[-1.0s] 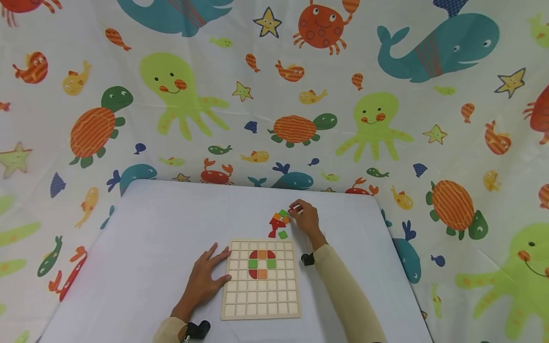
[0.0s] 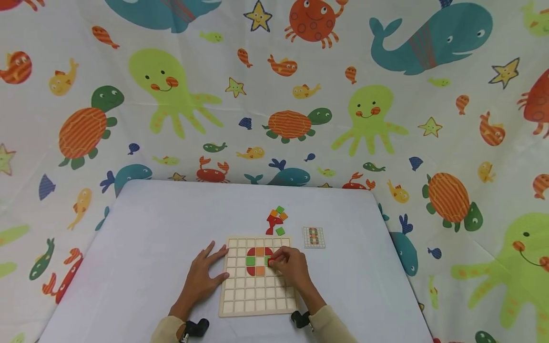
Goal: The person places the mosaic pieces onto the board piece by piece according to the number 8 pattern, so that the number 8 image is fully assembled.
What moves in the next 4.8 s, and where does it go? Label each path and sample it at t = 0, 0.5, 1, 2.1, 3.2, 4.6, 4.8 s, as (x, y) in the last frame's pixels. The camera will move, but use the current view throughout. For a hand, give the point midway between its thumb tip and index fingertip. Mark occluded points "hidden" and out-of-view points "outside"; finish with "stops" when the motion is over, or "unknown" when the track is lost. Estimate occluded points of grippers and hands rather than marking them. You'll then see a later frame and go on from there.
red quarter-circle tile: (278, 221) (278, 221) (278, 221) (278, 221) (264, 255) (251, 281) (250, 282)
right hand: (265, 261) (263, 269) (263, 265) (273, 221) (257, 258) (243, 283) (244, 283)

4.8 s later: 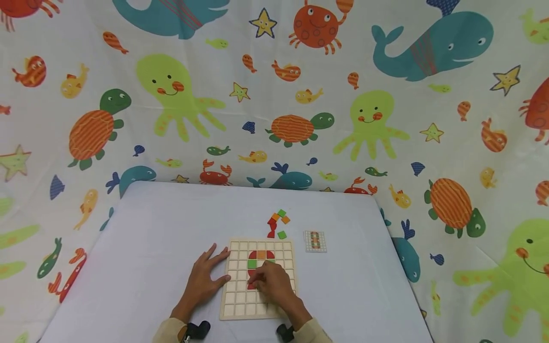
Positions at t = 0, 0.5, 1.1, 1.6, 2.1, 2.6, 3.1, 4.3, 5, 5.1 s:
orange square tile: (286, 220) (286, 220) (286, 220) (286, 220) (286, 220) (286, 220) (286, 220) (271, 265) (261, 284) (261, 284)
right hand: (245, 285) (250, 283) (246, 284) (250, 281) (273, 244) (282, 221) (281, 220) (267, 263) (255, 283) (256, 283)

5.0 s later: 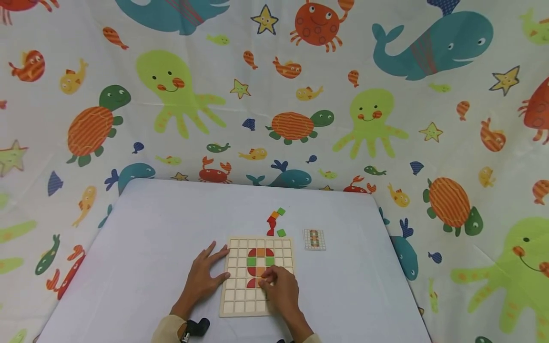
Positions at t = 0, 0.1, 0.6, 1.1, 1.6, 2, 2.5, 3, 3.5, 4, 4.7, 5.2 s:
red quarter-circle tile: (271, 220) (271, 220) (271, 220) (271, 220) (271, 220) (271, 220) (271, 220) (270, 220) (271, 220) (274, 219) (272, 253) (272, 276)
right hand: (255, 281) (256, 281) (258, 276) (270, 240) (275, 217) (273, 212) (266, 218) (263, 217) (266, 219) (268, 220) (267, 255) (264, 278)

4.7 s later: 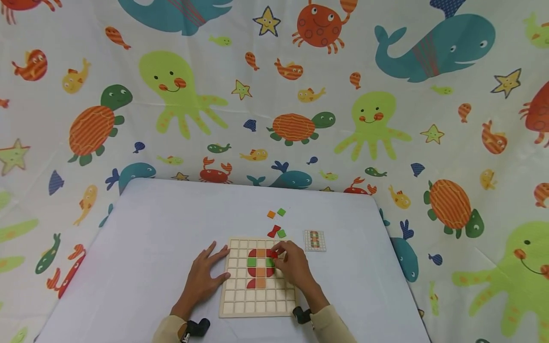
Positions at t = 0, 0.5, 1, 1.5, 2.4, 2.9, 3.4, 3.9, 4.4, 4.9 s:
red quarter-circle tile: (273, 253) (272, 277) (272, 279) stops
right hand: (268, 256) (265, 279) (264, 280) (264, 283) (267, 279) (272, 256) (275, 230) (272, 227) (277, 212) (275, 214)

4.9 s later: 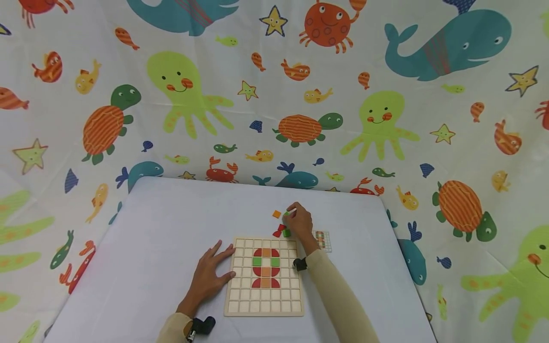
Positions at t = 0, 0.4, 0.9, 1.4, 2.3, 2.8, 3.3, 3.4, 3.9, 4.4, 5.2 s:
green square tile: (286, 216) (281, 241) (262, 288) (258, 291) stops
green square tile: (287, 233) (287, 233) (287, 233) (287, 233) (287, 233) (287, 233) (289, 230) (290, 229) (288, 252) (279, 289) (277, 291)
right hand: (281, 214) (276, 240) (258, 287) (254, 291) (278, 249) (284, 232) (285, 228) (285, 228) (285, 251) (275, 287) (273, 290)

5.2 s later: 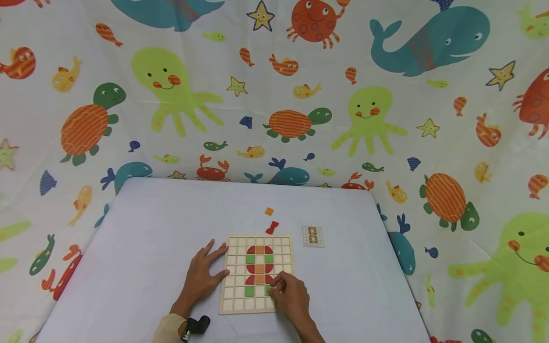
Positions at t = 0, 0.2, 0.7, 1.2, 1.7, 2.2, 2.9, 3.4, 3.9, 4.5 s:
red quarter-circle tile: (274, 225) (274, 225) (274, 225) (274, 225) (274, 226) (270, 226) (271, 225) (270, 247) (256, 293) (250, 302)
right hand: (265, 289) (265, 290) (267, 262) (272, 227) (268, 226) (268, 223) (263, 223) (264, 247) (250, 292) (244, 302)

